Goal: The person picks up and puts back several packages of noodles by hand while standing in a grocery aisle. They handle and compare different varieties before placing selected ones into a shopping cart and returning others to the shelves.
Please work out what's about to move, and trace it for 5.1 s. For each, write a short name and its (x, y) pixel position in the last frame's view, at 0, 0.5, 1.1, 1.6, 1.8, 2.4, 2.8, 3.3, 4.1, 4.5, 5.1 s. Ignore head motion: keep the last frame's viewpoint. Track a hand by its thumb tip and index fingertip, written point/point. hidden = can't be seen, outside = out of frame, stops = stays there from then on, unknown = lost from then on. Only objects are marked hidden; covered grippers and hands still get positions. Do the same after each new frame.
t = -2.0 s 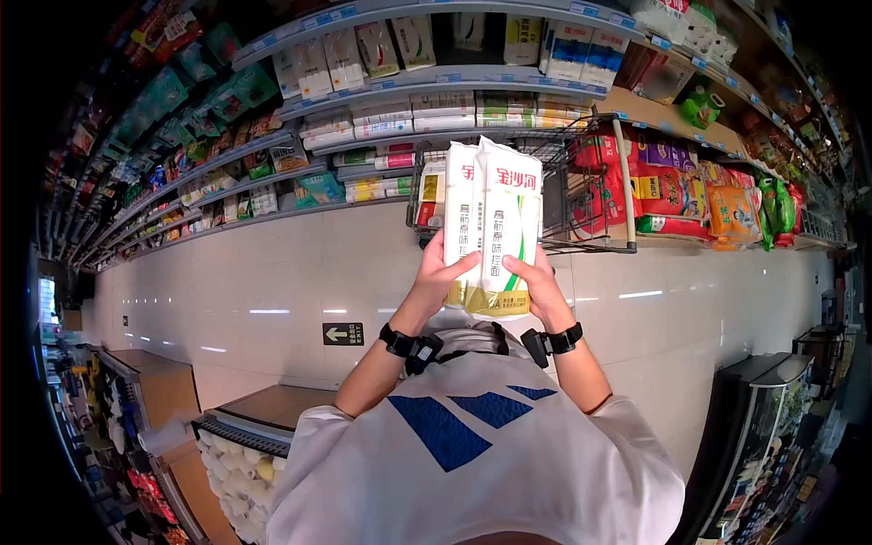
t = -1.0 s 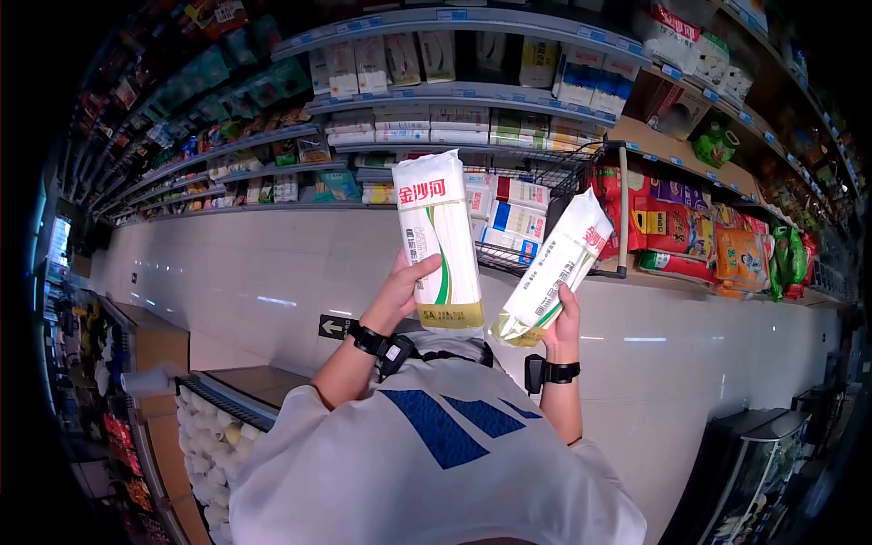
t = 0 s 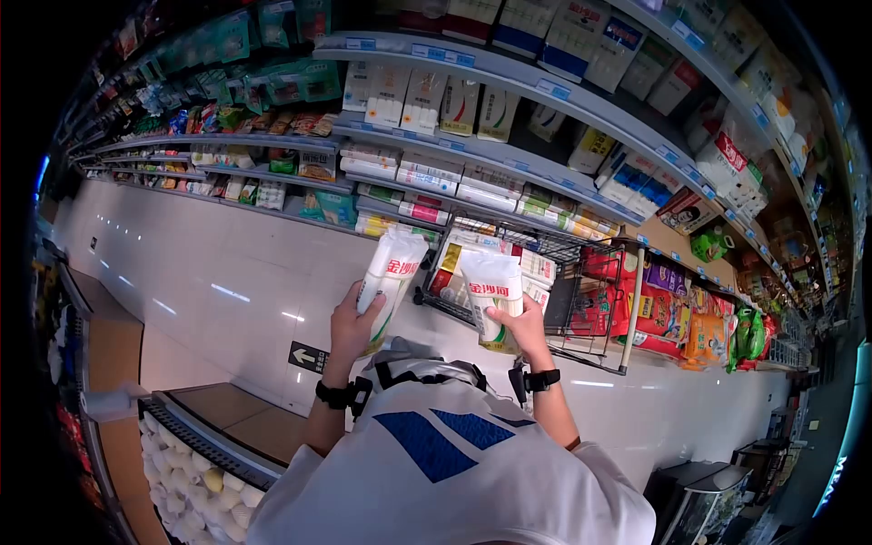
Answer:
white noodle pack with green swoosh: (493, 294) (484, 180) (496, 116) (502, 109) (502, 109) hidden hidden hidden hidden hidden hidden
white noodle pack with green swoosh: (390, 283) (342, 277) (360, 270) (416, 215) (429, 203) (504, 115) (489, 128) (492, 119) stops
left hand: (381, 292)/(374, 280) (342, 283)/(332, 276) (360, 270)/(353, 270) (410, 219)/(399, 218) (419, 205)/(408, 195) (383, 264)/(373, 257) (399, 270)/(387, 263) (411, 305)/(396, 294) (415, 347)/(405, 347) (414, 345)/(403, 345) (426, 313)/(416, 306)
right hand: (489, 308)/(497, 292) (497, 186)/(493, 172) (502, 110)/(506, 107) (448, 204)/(432, 186) (435, 217)/(424, 205) (503, 126)/(510, 121) (497, 120)/(505, 118) (528, 245)/(533, 244) (481, 272)/(483, 278) (484, 266)/(486, 274) (489, 260)/(502, 252)

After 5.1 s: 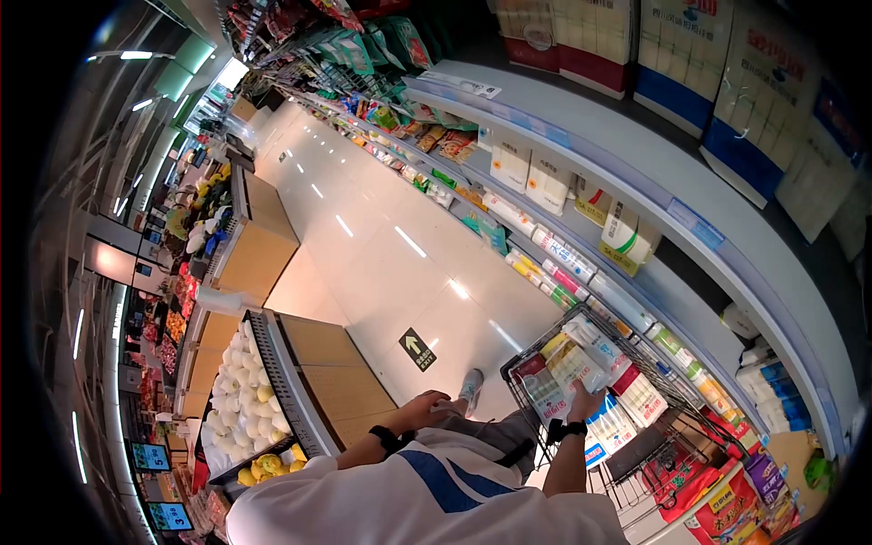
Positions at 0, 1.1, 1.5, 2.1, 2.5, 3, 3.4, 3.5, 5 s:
noodle pack with gold band: (575, 365) (328, 349) (271, 320) (314, 371) (335, 373) (322, 336) (318, 304) (334, 278) (480, 15)
noodle pack with gold band: hidden hidden (351, 290) (392, 336) (402, 339) (370, 312) (345, 294) (343, 278) (373, 162)
left hand: (446, 411)/(448, 397) (325, 334)/(346, 325) (297, 371)/(300, 322) (331, 382)/(358, 349) (347, 389)/(368, 352) (326, 347)/(338, 326) (305, 310)/(314, 294) (304, 294)/(311, 277) (349, 159)/(357, 156)
right hand: (577, 379)/(603, 375) (375, 360)/(395, 345) (316, 341)/(338, 309) (349, 369)/(380, 347) (372, 371)/(403, 349) (351, 334)/(370, 319) (349, 296)/(359, 287) (364, 271)/(378, 259) outside

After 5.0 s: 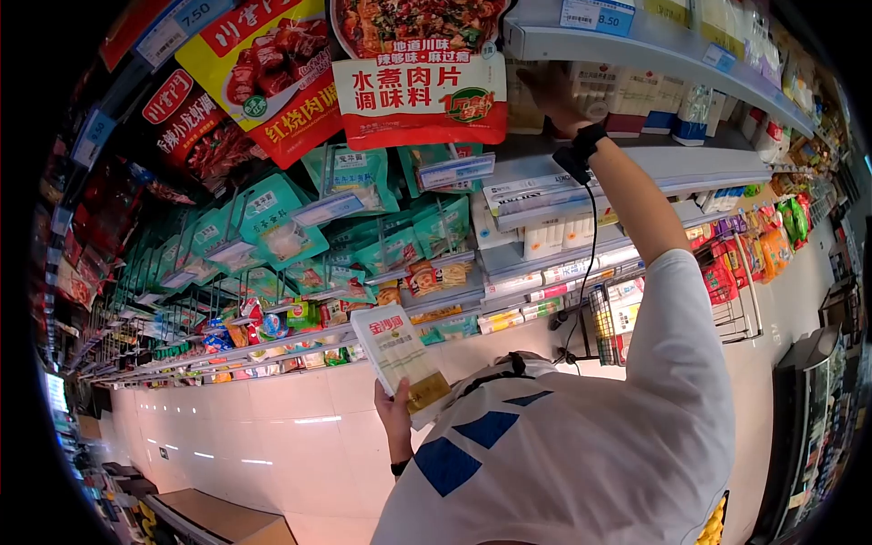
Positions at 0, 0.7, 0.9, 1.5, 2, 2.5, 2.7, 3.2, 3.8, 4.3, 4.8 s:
noodle pack with gold band: (401, 360) (411, 355) (416, 357) (527, 289) (601, 175) (541, 105) (528, 103) (529, 93) stops
left hand: (405, 377)/(396, 368) (414, 372)/(403, 359) (418, 376)/(408, 362) (513, 347)/(502, 315) (501, 322)/(472, 275) (450, 374)/(438, 355) (448, 368)/(437, 349) (444, 371)/(439, 357) (484, 392)/(485, 366) (529, 427)/(538, 399) (617, 447)/(622, 426)
right hand: (520, 69)/(540, 52) (484, 73)/(518, 37) (499, 82)/(520, 55) (524, 315)/(578, 251) (556, 176)/(674, 165) (497, 99)/(584, 65) (492, 78)/(561, 47) (523, 131)/(536, 108) (513, 354)/(515, 339) (545, 412)/(546, 386) (643, 450)/(648, 428)

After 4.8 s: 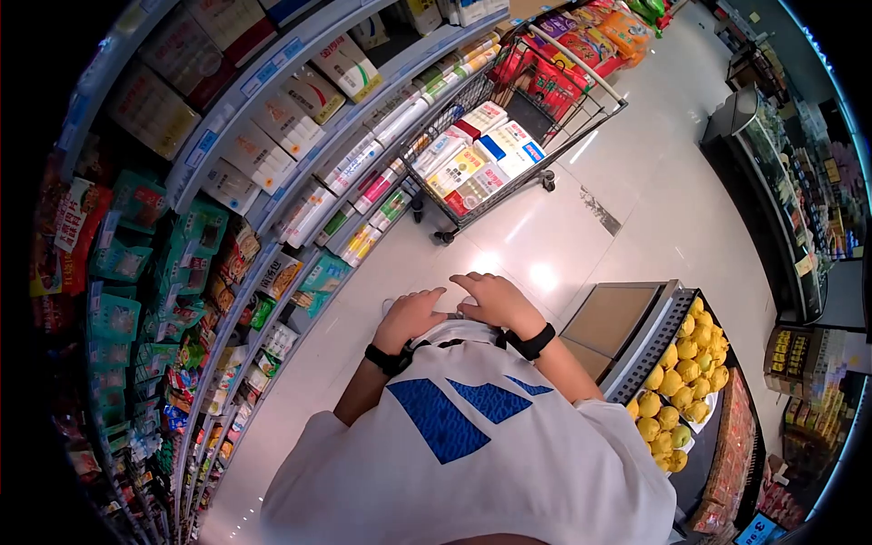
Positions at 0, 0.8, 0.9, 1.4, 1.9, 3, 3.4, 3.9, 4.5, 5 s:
buckwheat noodle pack with red band: (476, 189) (476, 189) (476, 189) (487, 187) (488, 191) (521, 107) (611, 91) (624, 151) (596, 178) (513, 217)
buckwheat noodle pack with red band: hidden hidden hidden hidden hidden (509, 103) (582, 93) (588, 155) (570, 204) (500, 286)
left hand: (443, 314)/(440, 287) (474, 187)/(469, 187) (472, 184)/(463, 184) (486, 185)/(468, 176) (488, 193)/(470, 181) (518, 125)/(496, 107) (597, 71)/(579, 65) (621, 156)/(576, 138) (580, 202)/(551, 196) (502, 288)/(465, 279)
right hand: (464, 306)/(455, 277) (562, 231)/(564, 221) (567, 216)/(571, 210) (596, 213)/(598, 216) (600, 213)/(602, 217) (604, 183)/(604, 174) (612, 107)/(592, 95) (624, 164)/(602, 155) (604, 177)/(580, 166) (520, 216)/(501, 193)

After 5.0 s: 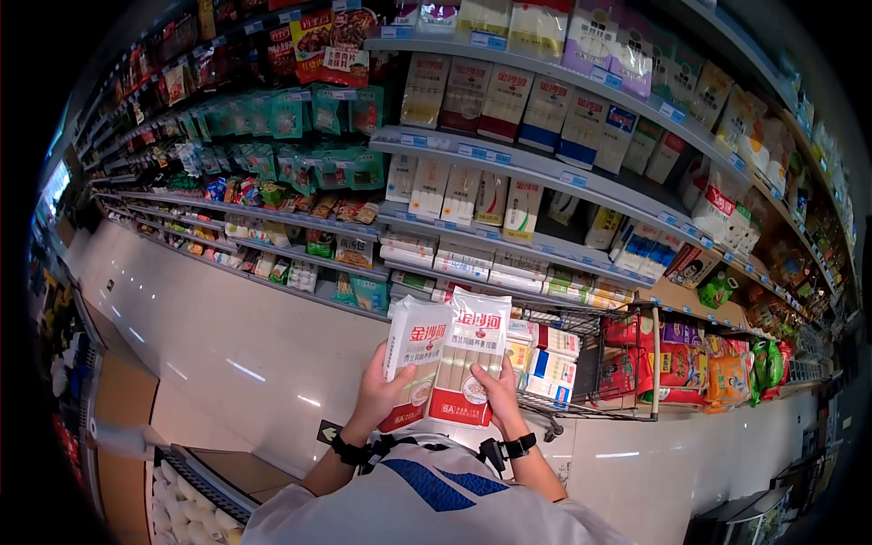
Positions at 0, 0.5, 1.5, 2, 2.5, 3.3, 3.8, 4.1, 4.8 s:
buckwheat noodle pack with red band: (470, 357) (376, 276) (455, 95) (459, 102) (439, 82) (439, 82) hidden hidden hidden
buckwheat noodle pack with red band: (413, 362) (322, 331) (333, 227) (344, 206) (407, 161) (469, 95) (461, 102) stops
left hand: (412, 363)/(405, 337) (315, 329)/(313, 312) (332, 217)/(328, 210) (340, 197)/(339, 189) (381, 171)/(384, 153) (352, 194)/(351, 178) (348, 210)/(351, 201) (344, 233)/(350, 225) (374, 285)/(385, 272)
right hand: (475, 364)/(486, 347) (385, 282)/(398, 270) (460, 98)/(470, 93) (468, 108)/(482, 114) (365, 159)/(424, 138) (439, 85)/(494, 83) (437, 102)/(474, 86) (433, 161)/(449, 147) (432, 263)/(443, 254)

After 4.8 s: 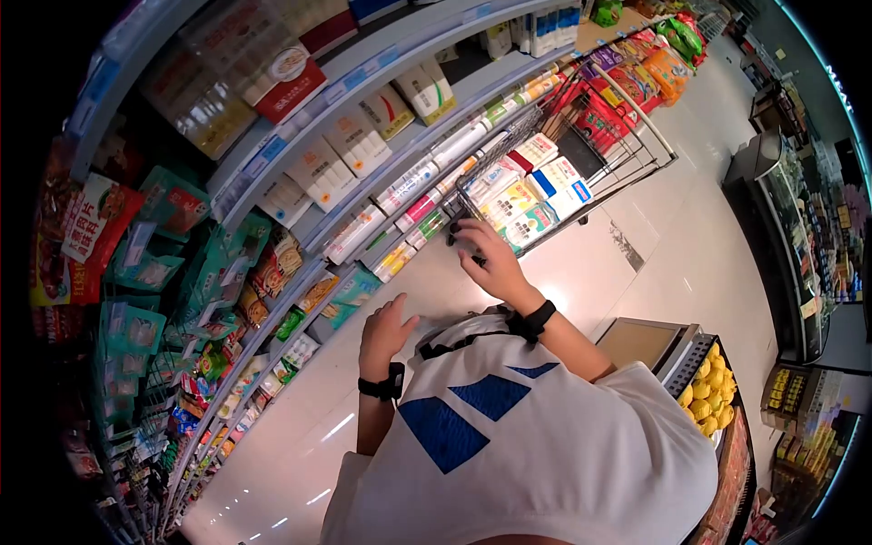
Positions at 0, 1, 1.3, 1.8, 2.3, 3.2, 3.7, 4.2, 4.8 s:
white noodle packs with maroon band: (533, 153) (533, 153) (533, 153) (533, 153) (535, 149) (531, 153) (530, 156) (533, 149) (556, 148)
left hand: (416, 316)/(403, 292) (539, 212)/(529, 196) (494, 63)/(489, 49) (456, 27)/(428, 17) (428, 35)/(391, 30) (426, 36)/(389, 30) (442, 32)/(409, 26) (425, 37)/(396, 30) (453, 31)/(417, 22)
right hand: (466, 246)/(464, 225) (572, 213)/(568, 204) (562, 194)/(559, 185) (558, 172)/(553, 174) (533, 147)/(537, 157) (532, 146)/(541, 160) (531, 151)/(536, 157) (533, 145)/(533, 149) (561, 143)/(554, 147)

